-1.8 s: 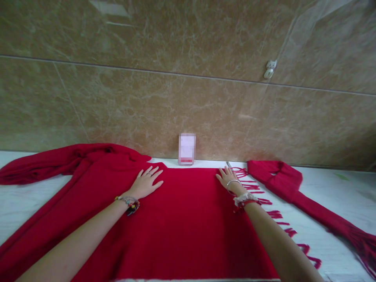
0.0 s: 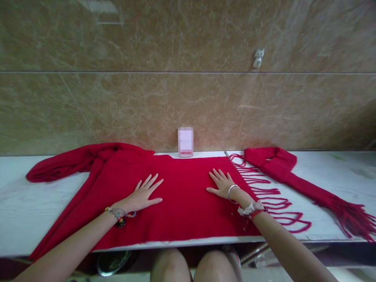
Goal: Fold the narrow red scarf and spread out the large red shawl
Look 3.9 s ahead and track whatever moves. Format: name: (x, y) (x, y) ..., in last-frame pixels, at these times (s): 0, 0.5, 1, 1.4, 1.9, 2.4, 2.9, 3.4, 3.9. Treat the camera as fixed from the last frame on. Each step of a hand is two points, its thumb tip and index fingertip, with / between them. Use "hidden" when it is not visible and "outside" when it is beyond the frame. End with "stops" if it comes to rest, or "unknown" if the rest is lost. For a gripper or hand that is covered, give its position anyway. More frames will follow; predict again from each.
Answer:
large red fringed shawl: (164, 196) (164, 196) (152, 190) (153, 191) (152, 190) (151, 192) (154, 188) (157, 190) (160, 190)
left hand: (162, 200)/(163, 181) (140, 162)/(141, 156) (135, 158)/(139, 155) (129, 156)/(133, 154) (131, 158)/(132, 160) (132, 163)/(133, 162) (132, 149)/(136, 150) (146, 170)/(151, 164) (146, 169)/(150, 162)

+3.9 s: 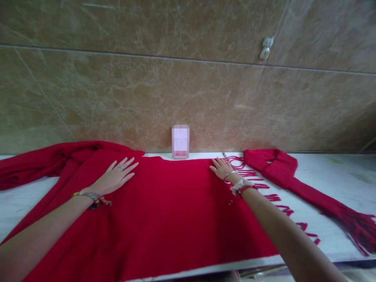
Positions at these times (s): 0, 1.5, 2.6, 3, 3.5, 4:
large red fringed shawl: (147, 202) (130, 205) (126, 204) (125, 202) (126, 209) (139, 205)
left hand: (132, 173)/(138, 164) (87, 209)/(98, 193) (85, 210)/(97, 193) (61, 230)/(79, 207) (68, 220)/(83, 205) (123, 163)/(126, 158)
right hand: (210, 167)/(211, 160) (133, 215)/(140, 193) (63, 244)/(99, 203) (114, 243)/(128, 209) (231, 199)/(227, 190) (198, 171)/(197, 165)

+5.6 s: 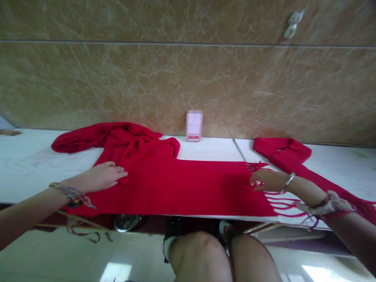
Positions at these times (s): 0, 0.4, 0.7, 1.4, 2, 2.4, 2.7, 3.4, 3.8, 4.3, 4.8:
large red fringed shawl: (150, 179) (154, 175) (155, 164) (156, 157) (156, 161) (159, 162) (159, 159) (159, 158) (159, 161) (157, 159) (158, 158)
left hand: (119, 177)/(127, 175) (141, 179)/(154, 168) (147, 165)/(158, 155) (151, 160)/(161, 154) (149, 163)/(157, 157) (147, 162)/(156, 157) (147, 155)/(147, 157) (143, 172)/(141, 177) (143, 179)/(143, 181) (175, 179)/(177, 178) (174, 179)/(181, 180)
right hand: (251, 188)/(248, 189) (221, 173)/(216, 164) (219, 162)/(215, 154) (218, 159)/(215, 152) (223, 161)/(212, 160) (238, 166)/(224, 163) (238, 157)/(229, 155) (236, 170)/(237, 174) (238, 177)/(238, 181) (227, 176)/(220, 172) (218, 175)/(212, 176)

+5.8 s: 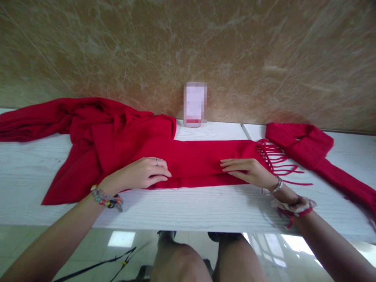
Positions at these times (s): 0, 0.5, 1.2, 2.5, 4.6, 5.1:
large red fringed shawl: (141, 152) (141, 152) (142, 154) (146, 153) hidden (152, 153)
left hand: (167, 176)/(170, 181) (166, 186)/(168, 186) (195, 188)/(206, 174) (206, 175)/(208, 161) unknown
right hand: (229, 172)/(220, 174) (228, 181)/(220, 182) (230, 180)/(223, 182) (251, 162)/(244, 151) unknown

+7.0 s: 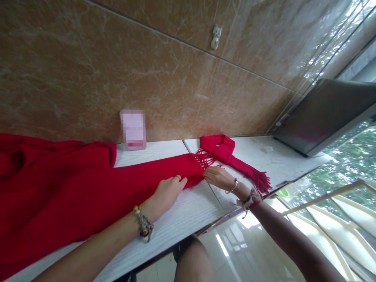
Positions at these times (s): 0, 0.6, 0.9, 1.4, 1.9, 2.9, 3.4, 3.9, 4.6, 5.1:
large red fringed shawl: (79, 193) (78, 193) (79, 194) (78, 195) (78, 194) (79, 193) (70, 188) (63, 183) (21, 211) (46, 194)
left hand: (174, 186)/(183, 182) (172, 184)/(183, 181) (177, 185)/(183, 185) (184, 188)/(187, 189) (182, 186)/(185, 187) (175, 180)/(179, 180) (153, 157)/(159, 157) (76, 144)/(90, 149) (12, 188)/(56, 183) (127, 188)/(133, 183)
right hand: (205, 176)/(204, 179) (208, 174)/(204, 179) (208, 178)/(204, 182) (208, 175)/(204, 179) (209, 169)/(207, 174) (206, 179)/(203, 182) (215, 145)/(210, 146) (215, 131)/(208, 130) (210, 151)/(203, 151) (207, 172)/(202, 174)

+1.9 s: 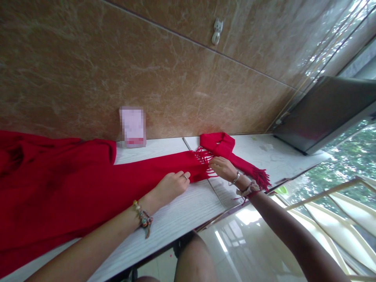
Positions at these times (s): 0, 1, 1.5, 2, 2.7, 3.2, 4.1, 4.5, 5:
large red fringed shawl: (79, 191) (80, 190) (71, 185) (63, 180) (23, 208) (47, 191) (85, 184) (79, 187) (78, 188)
left hand: (182, 183)/(185, 184) (175, 178)/(179, 178) (153, 155)/(159, 154) (75, 141)/(90, 147) (12, 185)/(57, 180) (127, 185)/(133, 180) (159, 174)/(159, 164) unknown
right hand: (209, 166)/(207, 172) (207, 176)/(203, 179) (215, 143)/(210, 144) (215, 128)/(208, 127) (210, 149)/(204, 149) (207, 170)/(202, 171) (193, 153)/(188, 151) (199, 158)/(197, 161) (202, 160)/(197, 161)

